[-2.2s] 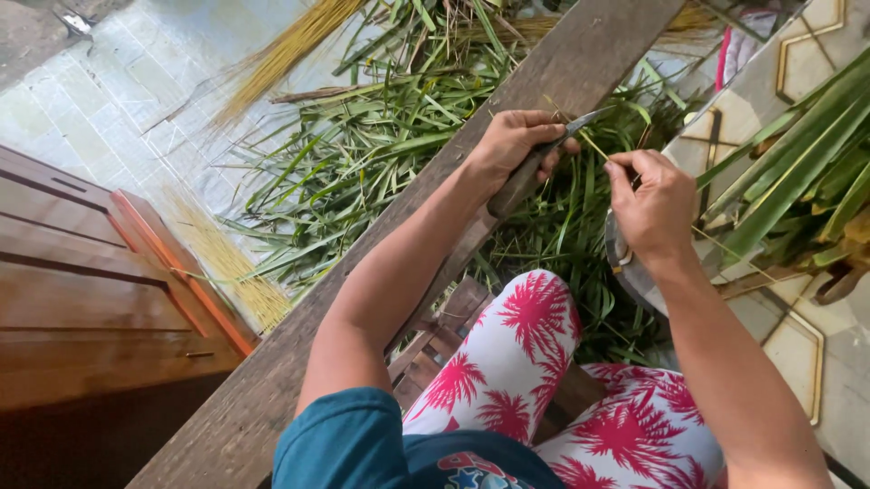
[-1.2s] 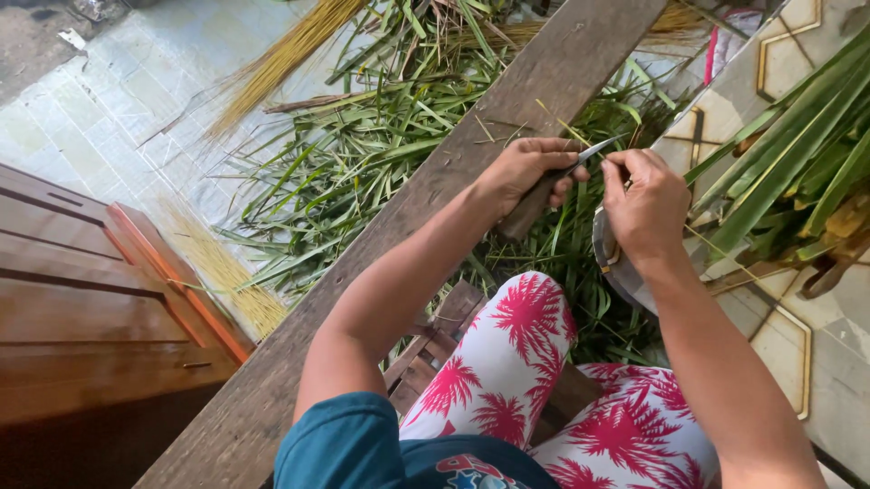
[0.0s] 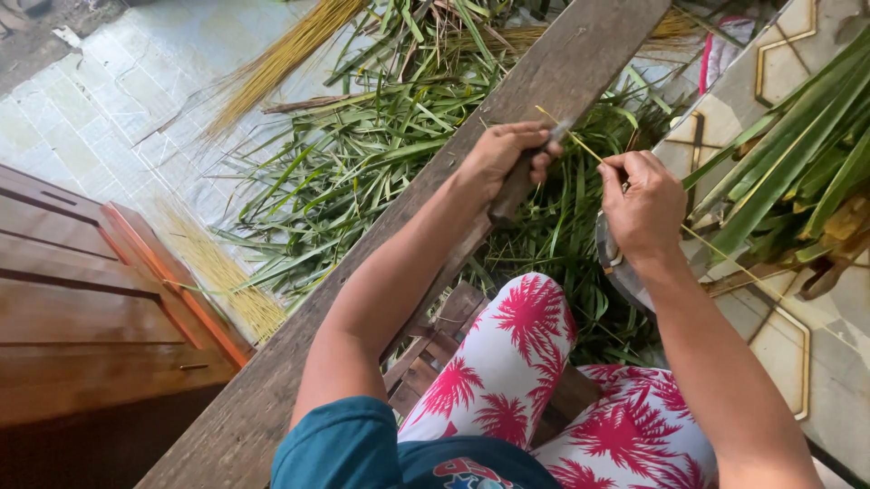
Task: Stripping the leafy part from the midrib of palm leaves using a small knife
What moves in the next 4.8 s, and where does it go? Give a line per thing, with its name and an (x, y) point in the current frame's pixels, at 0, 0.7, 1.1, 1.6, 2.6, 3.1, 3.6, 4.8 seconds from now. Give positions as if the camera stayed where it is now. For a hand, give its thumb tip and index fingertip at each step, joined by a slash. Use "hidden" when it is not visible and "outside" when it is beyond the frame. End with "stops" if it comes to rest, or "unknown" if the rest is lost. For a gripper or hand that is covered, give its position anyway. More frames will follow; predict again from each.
small knife: (530, 166) (529, 161) (540, 168) (541, 173) (544, 170) (543, 167) (547, 171) (605, 137)
thin yellow palm midrib: (684, 228) (691, 233) (691, 234) (690, 233) (675, 236) (670, 236) (675, 244) (699, 249)
left hand: (542, 134)/(549, 126) (541, 134)/(549, 124) (558, 145)/(565, 133) (562, 149)/(571, 140) (539, 139)/(543, 132) (542, 142)/(532, 130) (544, 139)/(539, 130) (511, 117)/(518, 96)
right hand: (601, 166)/(605, 165) (610, 166)/(614, 168) (601, 166)/(606, 170) (606, 165)/(610, 166) (562, 178)/(589, 184) (550, 210)/(563, 166) (544, 212)/(565, 163) (608, 169)/(641, 125)

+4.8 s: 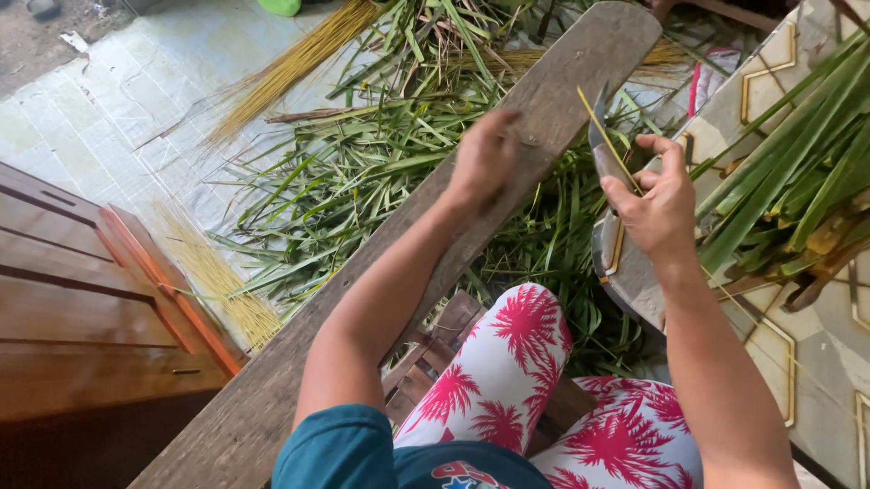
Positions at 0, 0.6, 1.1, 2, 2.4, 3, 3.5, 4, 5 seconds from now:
small knife: (608, 152) (619, 149) (614, 140) (622, 134) (617, 132) (613, 137) (619, 133) (608, 143) (589, 142)
thin yellow palm midrib: (696, 259) (707, 270) (699, 256) (708, 262) (702, 255) (696, 254) (707, 256) (706, 255) (704, 244)
left hand: (518, 132)/(525, 112) (434, 125)/(427, 98) (503, 254)/(516, 215) (500, 101)/(480, 86) (426, 202)/(386, 172) (449, 265)/(394, 213) (580, 166)/(564, 129) (577, 144)/(593, 152) (588, 164)/(587, 145)
right hand: (610, 182)/(642, 142) (620, 175)/(649, 139) (610, 168)/(640, 130) (614, 169)/(649, 128) (610, 164)/(643, 124) (607, 169)/(640, 130) (615, 167)/(650, 127) (609, 173)/(640, 128) (611, 181)/(612, 170)

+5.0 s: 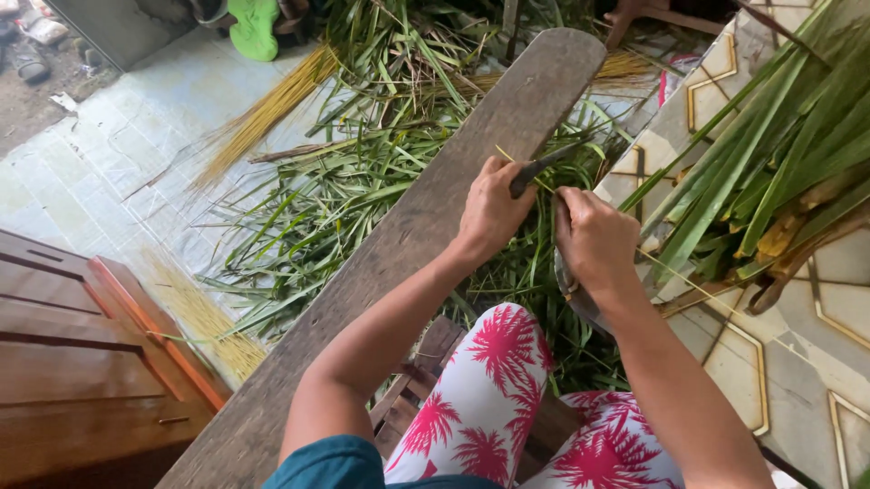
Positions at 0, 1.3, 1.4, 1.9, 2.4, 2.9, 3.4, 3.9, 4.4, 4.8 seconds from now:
small knife: (533, 168) (309, 149) (313, 151) (324, 152) (341, 149) (349, 149) (243, 214) (171, 397) (145, 395) (157, 339)
thin yellow palm midrib: (652, 259) (293, 62) (287, 70) (301, 65) (338, 82) (348, 92) hidden hidden hidden hidden
left hand: (534, 189)/(531, 171) (332, 166)/(328, 168) (334, 168)/(331, 169) (345, 171)/(344, 173) (360, 165)/(358, 169) (366, 163)/(363, 165) (258, 230)/(244, 227) (187, 384)/(176, 391) (147, 364)/(144, 379) (170, 334)/(168, 346)
right hand: (557, 204)/(558, 193) (556, 204)/(558, 196) (546, 213)/(553, 193) (535, 213)/(548, 217) (514, 249)/(520, 245) (521, 248)/(537, 245) (522, 238)/(534, 235) (517, 238)/(532, 234) (508, 232)/(524, 232) (505, 225)/(514, 225)

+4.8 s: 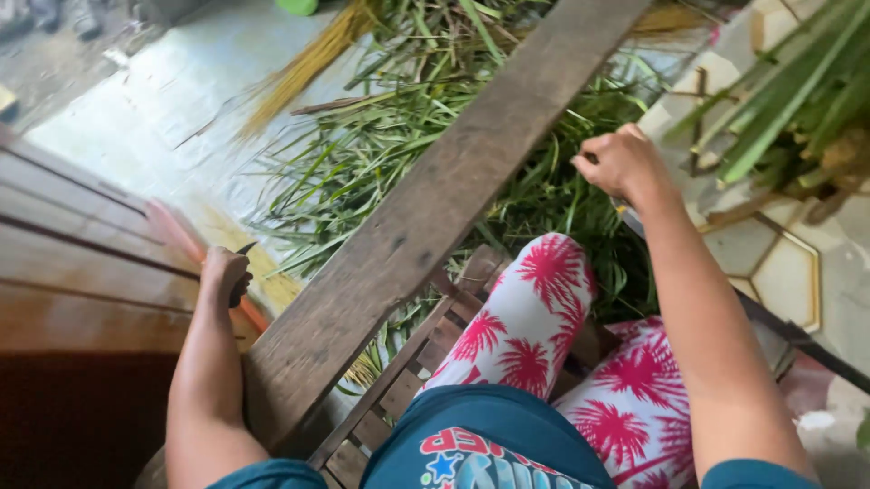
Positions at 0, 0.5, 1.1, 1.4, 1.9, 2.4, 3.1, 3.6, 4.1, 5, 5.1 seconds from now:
small knife: (239, 269) (444, 115) (564, 119) (562, 116) (559, 121) (562, 120) (566, 129) (570, 129) (570, 124) stops
left hand: (251, 265)/(248, 276) (447, 77)/(456, 85) (571, 99)/(577, 98) (569, 93)/(578, 92) (570, 95)/(581, 93) (570, 96)/(580, 98) (579, 104)/(587, 106) (580, 104)/(591, 106) (582, 100)/(581, 109) stops
right hand: (576, 159)/(584, 161) (572, 171)/(582, 177) (577, 173)/(588, 175) (579, 170)/(594, 177) (582, 171)/(598, 180) (580, 175)/(595, 183) (579, 175)/(594, 182) (655, 130)/(647, 122) (807, 121)/(866, 112) outside outside

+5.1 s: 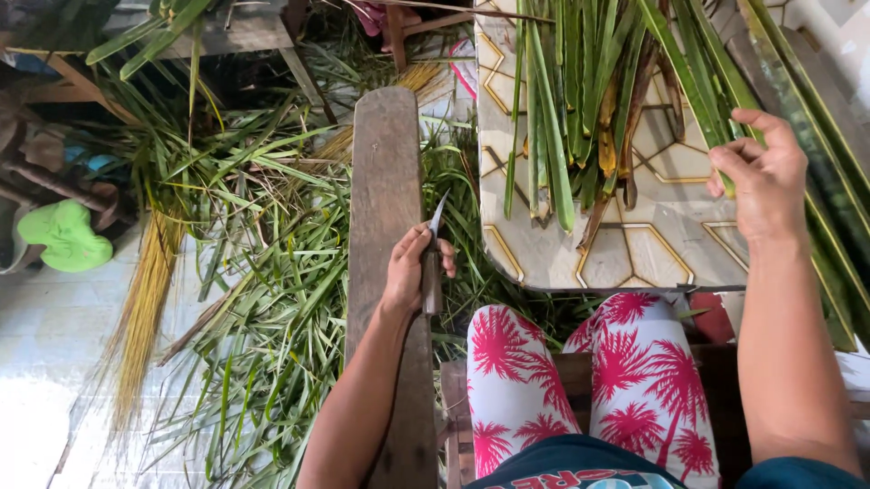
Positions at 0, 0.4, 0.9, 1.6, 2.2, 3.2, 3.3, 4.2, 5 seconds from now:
narrow green palm leaf: (676, 68) (634, 90) (651, 98) stops
pale green palm leaf: hidden hidden hidden (576, 97) (626, 94) (607, 120) (598, 121) (588, 123) (588, 123)
long green palm leaf: (739, 176) (739, 176) (739, 176) (739, 176) (739, 176) (739, 176) (739, 176) (731, 169) (786, 163)
right hand: (711, 154)/(735, 117) (657, 178)/(672, 153) (602, 184)/(607, 191) (618, 179)/(612, 189) (710, 176)/(720, 169) (669, 207)/(662, 199) (654, 218)/(653, 205) (750, 307)/(778, 280) (840, 292)/(834, 299)

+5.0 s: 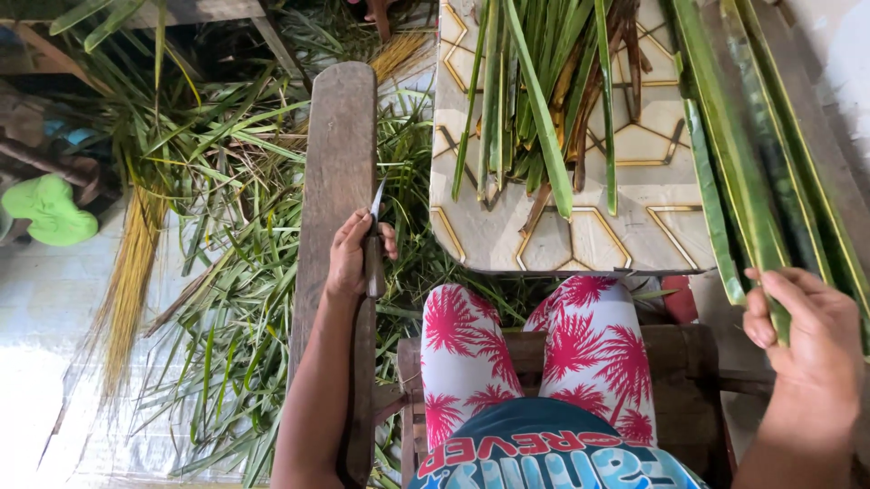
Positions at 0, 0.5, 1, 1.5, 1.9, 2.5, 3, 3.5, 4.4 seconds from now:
small knife: (372, 240) (376, 242) (344, 304) (364, 288) (365, 284) (366, 288) (367, 286) (368, 282) (358, 286)
long green palm leaf: (731, 143) (525, 86) (296, 160) (286, 187) (296, 185) (299, 184) (289, 181) (260, 197) (257, 208)
left hand: (370, 216)/(379, 215) (371, 218)/(374, 221) (339, 275)/(344, 268) (357, 263)/(362, 252) (360, 263)/(366, 253) (359, 263)/(366, 255) (361, 264)/(365, 255) (361, 254)/(365, 245) (357, 255)/(368, 251)
right hand: (764, 275)/(758, 282) (575, 227)/(569, 231) (393, 223)/(393, 229) (387, 233)/(387, 231) (384, 230)/(387, 230) (388, 230)/(390, 229) (387, 236)/(390, 230) (384, 246)/(385, 242) (404, 274)/(405, 270)

